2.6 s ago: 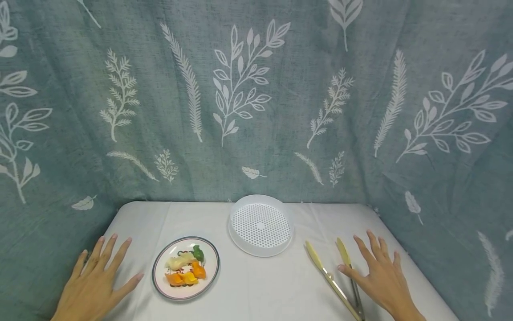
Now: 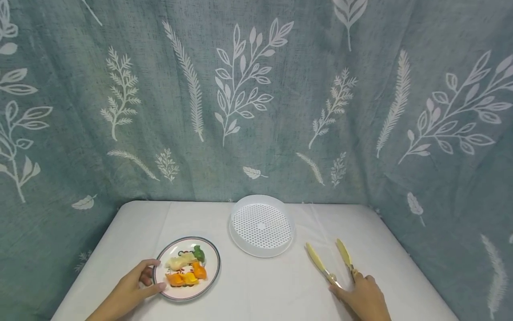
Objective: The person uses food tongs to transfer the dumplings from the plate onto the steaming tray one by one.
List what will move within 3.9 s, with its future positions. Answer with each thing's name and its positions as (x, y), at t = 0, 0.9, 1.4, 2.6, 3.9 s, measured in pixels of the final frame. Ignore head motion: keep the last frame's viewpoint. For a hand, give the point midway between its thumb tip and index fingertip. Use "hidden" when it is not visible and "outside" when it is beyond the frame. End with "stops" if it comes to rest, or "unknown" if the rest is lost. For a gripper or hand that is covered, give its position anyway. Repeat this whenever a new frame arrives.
metal tongs with yellow tips: (341, 277) (341, 266) (332, 261) (304, 262) (271, 270)
right hand: (346, 279) (347, 266) (335, 263) (307, 260) (276, 274)

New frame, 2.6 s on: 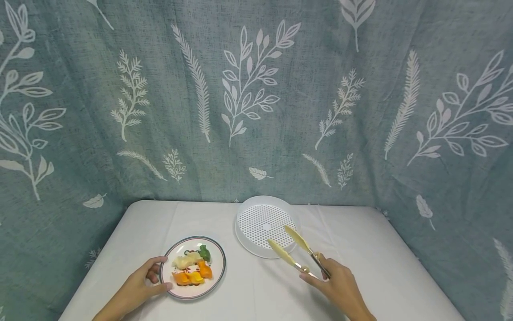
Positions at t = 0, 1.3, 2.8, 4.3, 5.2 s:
metal tongs with yellow tips: (310, 264) (277, 271) (238, 282) (262, 258) (287, 238)
orange dumpling: (204, 269) (204, 269) (204, 268) (225, 240) (256, 217)
right hand: (313, 262) (281, 275) (249, 279) (270, 259) (294, 239)

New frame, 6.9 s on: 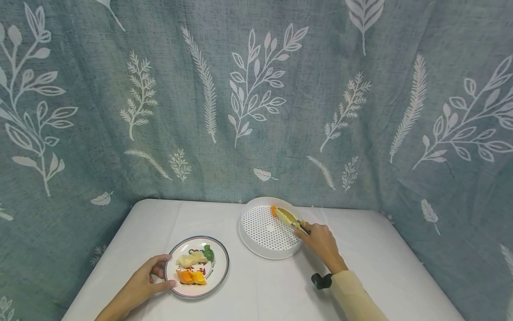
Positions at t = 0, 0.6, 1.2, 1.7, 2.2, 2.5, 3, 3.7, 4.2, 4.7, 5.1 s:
metal tongs with yellow tips: (298, 225) (297, 224) (284, 234) (265, 252) (256, 263) (249, 268) (243, 279) (236, 290) (236, 287) (233, 285) (236, 282)
right hand: (304, 226) (304, 224) (290, 235) (274, 260) (264, 269) (260, 275) (254, 276) (246, 286) (244, 284) (245, 282) (248, 279)

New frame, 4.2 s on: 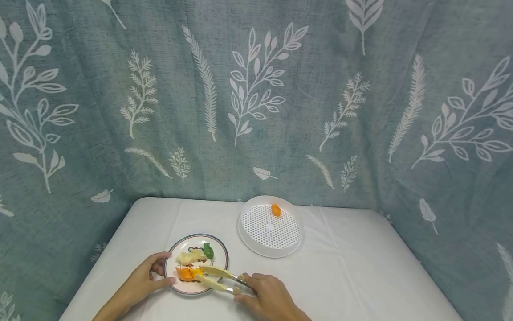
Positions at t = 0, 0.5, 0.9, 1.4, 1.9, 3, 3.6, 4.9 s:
metal tongs with yellow tips: (235, 284) (232, 282) (235, 280) (243, 272) (255, 258) (283, 233) (287, 226) (287, 221)
yellow dumpling: (198, 274) (196, 272) (198, 268) (205, 258) (217, 242) (253, 213) (261, 208) (265, 209)
right hand: (243, 282) (244, 280) (247, 276) (253, 270) (264, 258) (291, 236) (294, 228) (293, 222)

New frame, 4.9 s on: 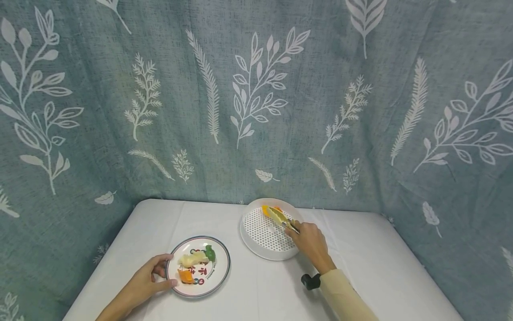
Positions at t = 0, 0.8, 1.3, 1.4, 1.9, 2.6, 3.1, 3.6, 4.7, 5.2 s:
metal tongs with yellow tips: (289, 224) (286, 225) (282, 227) (279, 230) (262, 245) (244, 266) (235, 275) (230, 281) (222, 289) (224, 285)
right hand: (295, 224) (293, 225) (289, 227) (287, 228) (273, 254) (253, 267) (246, 272) (242, 278) (235, 286) (238, 282)

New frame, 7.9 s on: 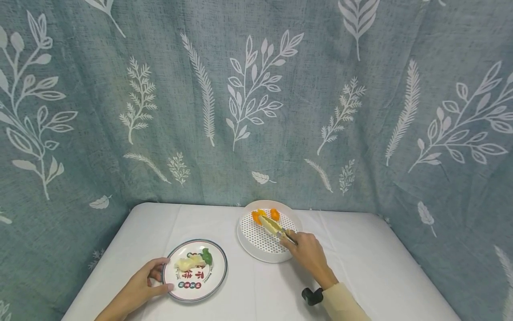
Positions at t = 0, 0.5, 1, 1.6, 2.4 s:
metal tongs with yellow tips: (282, 234) (280, 232) (279, 233) (279, 233) (262, 248)
right hand: (289, 233) (288, 233) (287, 234) (287, 233) (271, 248)

